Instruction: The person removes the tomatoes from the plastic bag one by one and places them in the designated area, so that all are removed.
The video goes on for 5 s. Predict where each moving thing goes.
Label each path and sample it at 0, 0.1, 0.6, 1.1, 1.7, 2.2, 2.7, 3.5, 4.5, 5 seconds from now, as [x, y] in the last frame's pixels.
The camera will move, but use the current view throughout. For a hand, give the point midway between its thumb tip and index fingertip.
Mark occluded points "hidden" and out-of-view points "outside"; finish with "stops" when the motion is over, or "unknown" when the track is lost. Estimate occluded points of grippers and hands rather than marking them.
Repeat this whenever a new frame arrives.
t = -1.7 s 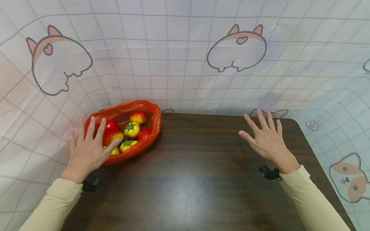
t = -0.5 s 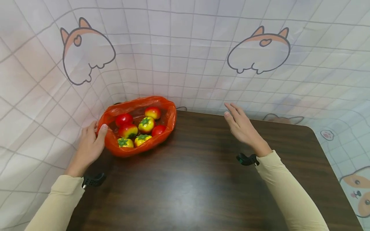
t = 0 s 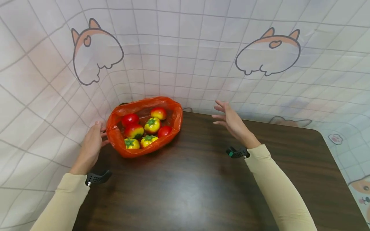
orange plastic bag: [145, 126] [145, 126] [145, 126] [145, 126] [146, 127] [149, 128] [154, 131] [168, 137] [189, 152] [195, 162]
red tomato: [164, 131] [164, 131] [164, 131] [164, 131] [164, 131] [166, 133] [171, 136] [184, 144] [203, 163] [209, 173]
red and yellow tomato: [158, 114] [158, 114] [158, 114] [158, 114] [158, 114] [160, 115] [165, 118] [179, 123] [202, 138] [209, 145]
left hand: [106, 121] [105, 121] [107, 123] [115, 126] [115, 125] [118, 125] [122, 128] [137, 131] [156, 138] [162, 145]
right hand: [218, 101] [216, 99] [200, 99] [184, 104] [177, 107] [181, 110] [188, 114] [203, 121] [226, 144] [235, 155]

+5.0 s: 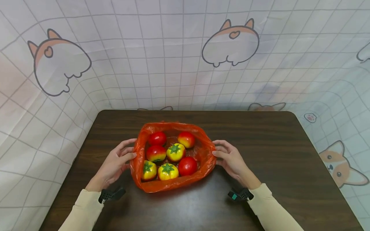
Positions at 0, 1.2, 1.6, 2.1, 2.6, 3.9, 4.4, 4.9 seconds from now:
orange plastic bag: [172, 157] [178, 172] stops
red tomato: [187, 166] [194, 185] stops
red and yellow tomato: [186, 139] [197, 154] stops
left hand: [139, 145] [143, 153] [142, 151] [145, 144] [148, 144] [149, 147] stops
right hand: [211, 146] [221, 168] [224, 160] [219, 154] [202, 163] [195, 175] [196, 177] [194, 181]

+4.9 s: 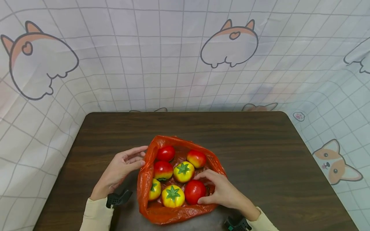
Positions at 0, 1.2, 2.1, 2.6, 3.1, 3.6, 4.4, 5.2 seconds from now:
red tomato: [195, 192] [195, 189] [211, 169] [220, 157] [224, 149] [227, 144] [228, 144] [227, 147]
right hand: [195, 187] [197, 184] [214, 166] [223, 155] [227, 146] [229, 141] [229, 141] [227, 143]

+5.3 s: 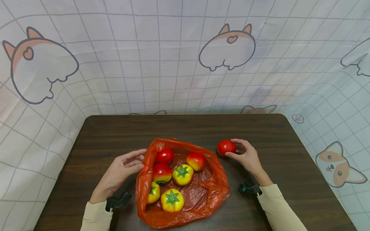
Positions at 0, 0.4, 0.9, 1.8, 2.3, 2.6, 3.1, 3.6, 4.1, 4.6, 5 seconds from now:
right hand: [227, 145] [226, 145] [230, 142] [212, 148] [199, 155] [195, 155] [193, 154] [194, 154] [193, 157] stops

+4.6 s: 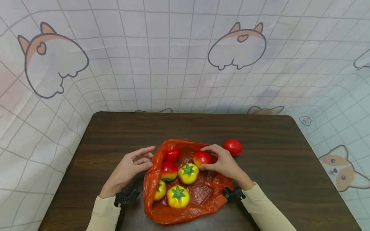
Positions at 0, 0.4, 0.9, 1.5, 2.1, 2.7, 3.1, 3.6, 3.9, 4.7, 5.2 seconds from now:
red and yellow tomato: [202, 159] [204, 160] [209, 159] [218, 156] [235, 149] [252, 145] [258, 143] [257, 144] [256, 146] [253, 149] [252, 149]
right hand: [199, 157] [201, 157] [206, 155] [215, 151] [231, 145] [247, 140] [252, 140] [251, 140] [249, 143] [247, 145] [250, 143]

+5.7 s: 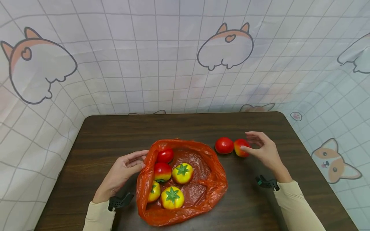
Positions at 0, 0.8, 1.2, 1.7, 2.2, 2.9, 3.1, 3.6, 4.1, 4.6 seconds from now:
right hand: [241, 139] [225, 141] [215, 144] [200, 148] [189, 157] [186, 163] [186, 164] [184, 168] [183, 170] [183, 171]

